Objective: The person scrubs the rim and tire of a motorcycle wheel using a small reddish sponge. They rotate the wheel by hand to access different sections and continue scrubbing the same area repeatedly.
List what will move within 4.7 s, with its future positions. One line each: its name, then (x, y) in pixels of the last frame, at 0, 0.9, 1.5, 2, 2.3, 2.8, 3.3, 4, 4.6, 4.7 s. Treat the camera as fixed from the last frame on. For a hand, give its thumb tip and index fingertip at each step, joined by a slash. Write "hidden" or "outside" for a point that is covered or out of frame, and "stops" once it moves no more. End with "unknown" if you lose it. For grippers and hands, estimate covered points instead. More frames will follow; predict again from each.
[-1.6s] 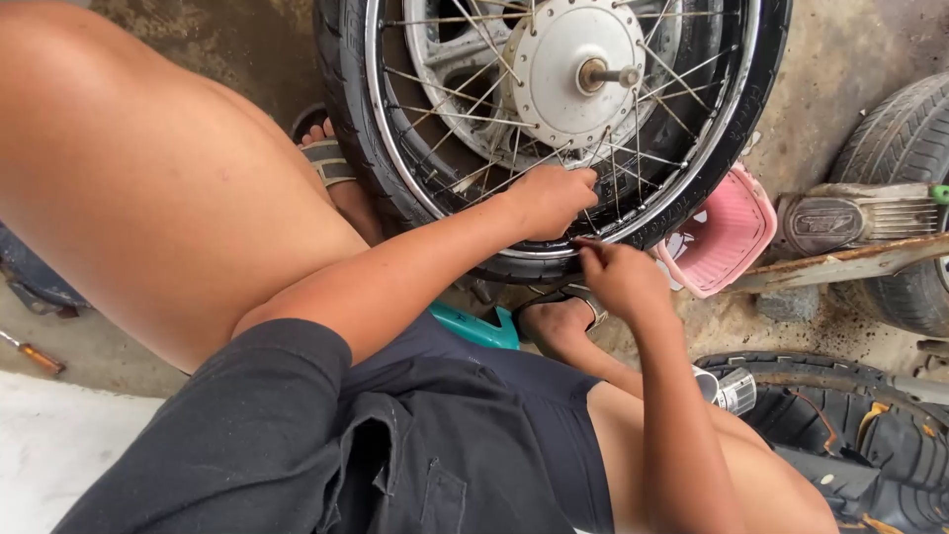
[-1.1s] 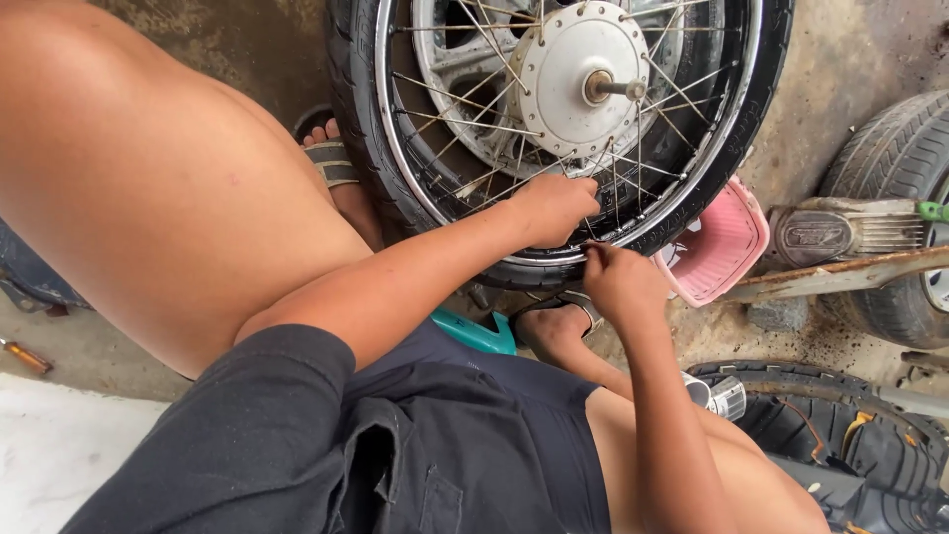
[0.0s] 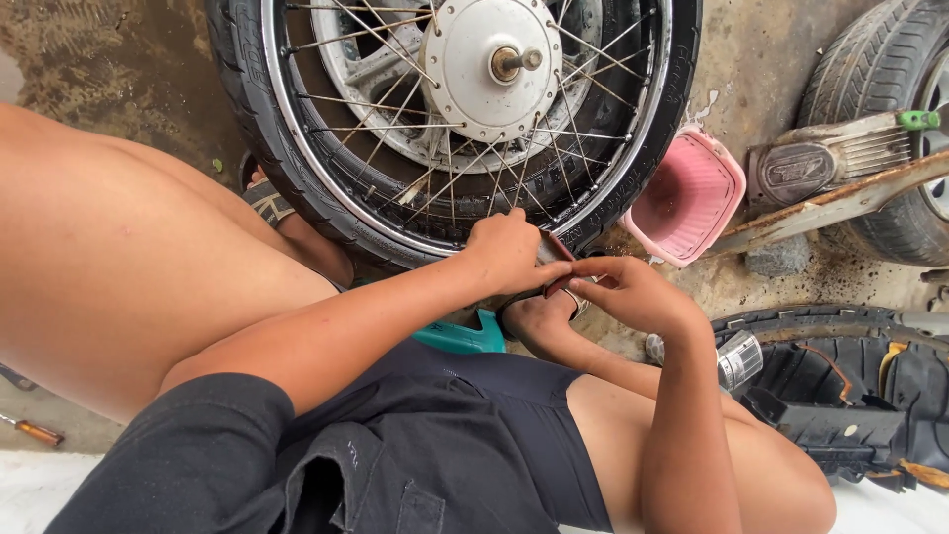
small reddish sponge: (558, 252) (544, 231) (542, 223) (545, 234) (546, 234) (537, 243) (547, 235) (552, 244) (544, 231) (524, 234)
left hand: (570, 271)/(523, 245) (540, 253)/(530, 230) (548, 242)/(534, 252) (561, 253)/(536, 246) (545, 252)/(537, 216) (521, 268)/(527, 224) (533, 259)/(534, 221) (537, 267)/(539, 225) (538, 257)/(541, 230) (514, 253)/(517, 234)
right hand: (572, 286)/(560, 270) (678, 131)/(660, 151) (695, 54)/(680, 80) (693, 58)/(681, 83) (695, 58)/(680, 80) (687, 53)/(675, 81) (685, 53)/(671, 80) (687, 52)/(675, 81) (675, 53)/(667, 86) (669, 52)/(666, 89)

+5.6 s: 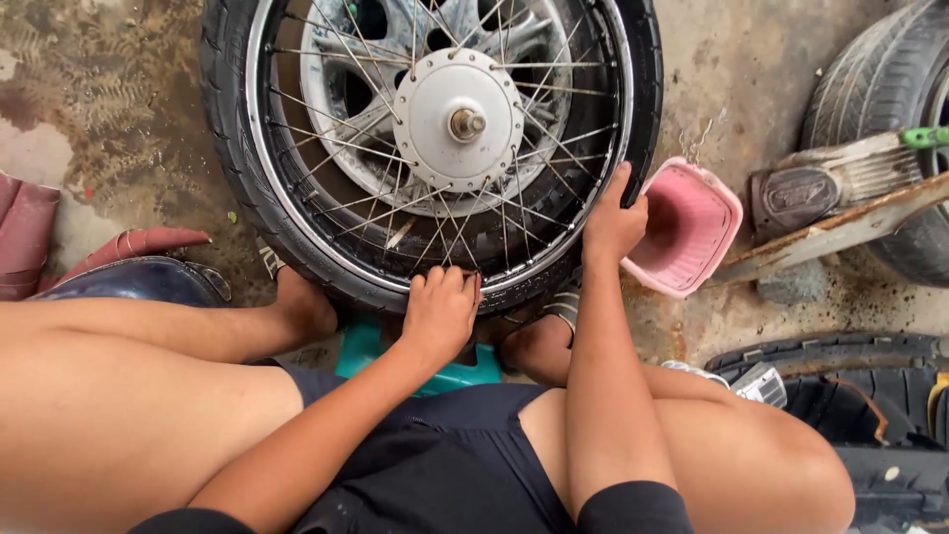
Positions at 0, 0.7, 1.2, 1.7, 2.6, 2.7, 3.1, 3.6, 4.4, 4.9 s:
small reddish sponge: (474, 283) (472, 274) (480, 282) (483, 285) (486, 287) (482, 281) (482, 279) (452, 271) (480, 283) (488, 288)
left hand: (478, 298)/(471, 284) (471, 286)/(459, 289) (484, 293)/(471, 287) (484, 298)/(472, 292) (484, 303)/(477, 296) (478, 292)/(471, 289) (484, 279)/(471, 288) (455, 287)/(442, 294) (485, 294)/(470, 292) (488, 299)/(475, 293)

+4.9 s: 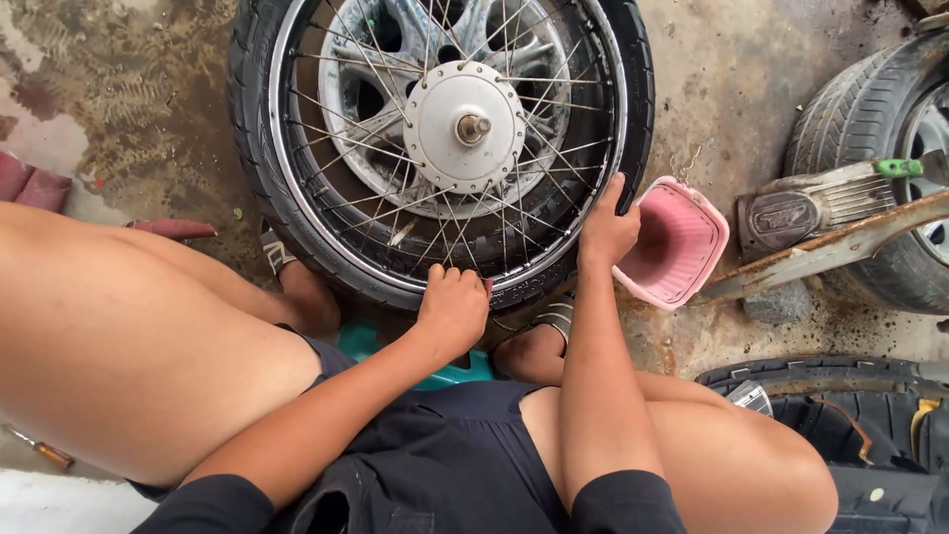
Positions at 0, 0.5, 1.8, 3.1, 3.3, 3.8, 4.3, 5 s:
left hand: (486, 297)/(473, 291) (483, 291)/(470, 287) (478, 303)/(469, 294) (480, 288)/(470, 285) (480, 298)/(473, 289) (479, 303)/(476, 299) (471, 317)/(475, 286) (481, 300)/(486, 286)

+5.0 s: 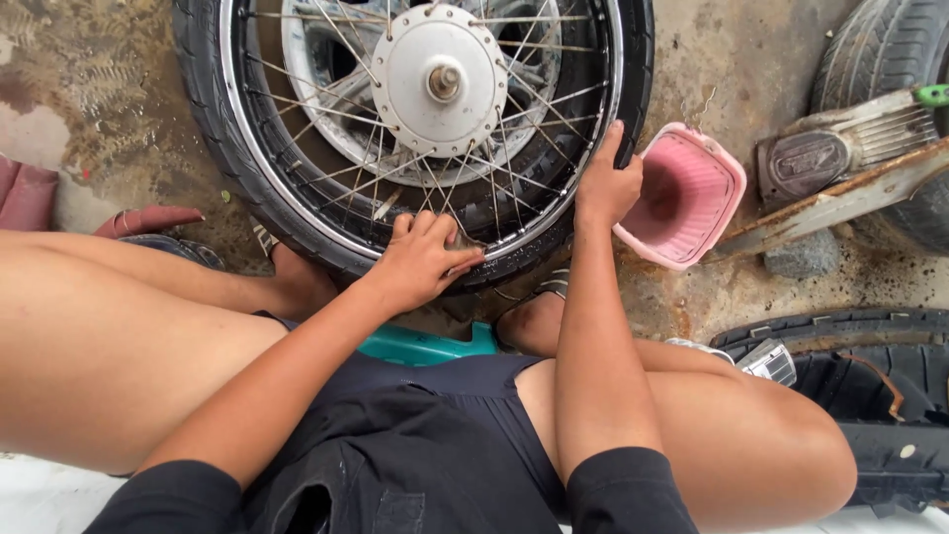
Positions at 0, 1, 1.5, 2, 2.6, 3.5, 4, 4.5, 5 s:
left hand: (471, 271)/(477, 255) (467, 269)/(470, 257) (460, 265)/(452, 252) (469, 273)/(466, 258) (468, 276)/(471, 250) (474, 274)/(473, 256) (461, 271)/(463, 250) (473, 275)/(473, 256) (486, 271)/(480, 247)

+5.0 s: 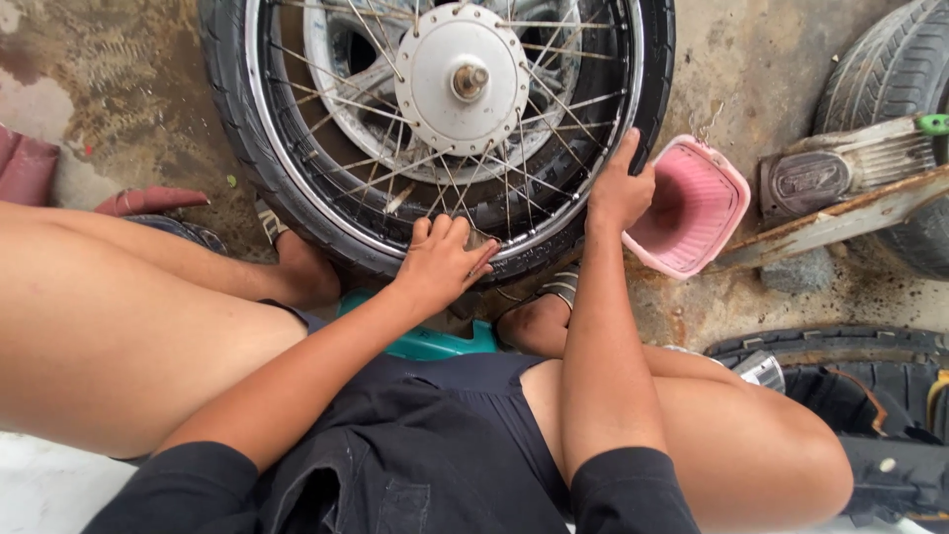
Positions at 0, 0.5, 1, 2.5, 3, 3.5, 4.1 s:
left hand: (494, 270)/(489, 246) (479, 269)/(477, 253) (502, 259)/(494, 242) (470, 267)/(465, 266) (489, 261)/(477, 265) (497, 261)/(481, 262) (476, 265)/(462, 268)

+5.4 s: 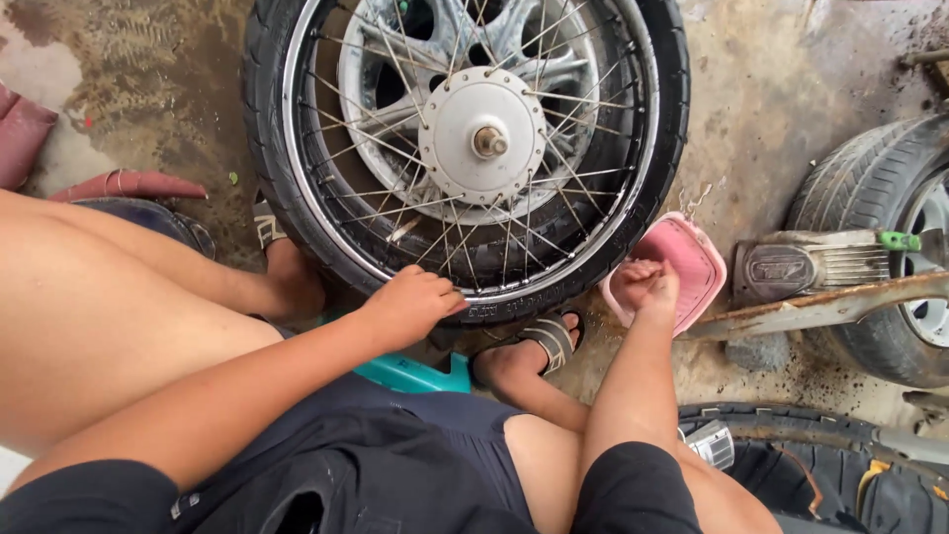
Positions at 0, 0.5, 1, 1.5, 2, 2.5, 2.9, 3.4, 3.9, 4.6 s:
small reddish sponge: (460, 306) (456, 302) (437, 301) (435, 312) (445, 296) (450, 297) (471, 305) (469, 299) (480, 304) (447, 301)
left hand: (460, 307)/(451, 305) (450, 306)/(441, 308) (432, 305)/(424, 302) (437, 311)/(425, 305) (433, 298)/(439, 295) (444, 301)/(434, 299) (470, 309)/(459, 303) (466, 303)/(458, 299) (477, 307)/(467, 304) (448, 308)/(437, 304)
right hand: (664, 259)/(658, 269) (555, 228)/(594, 263) (606, 197)/(600, 217) (590, 209)/(663, 219) (595, 207)/(666, 219) (597, 207)/(668, 217) (603, 208)/(667, 221) stops

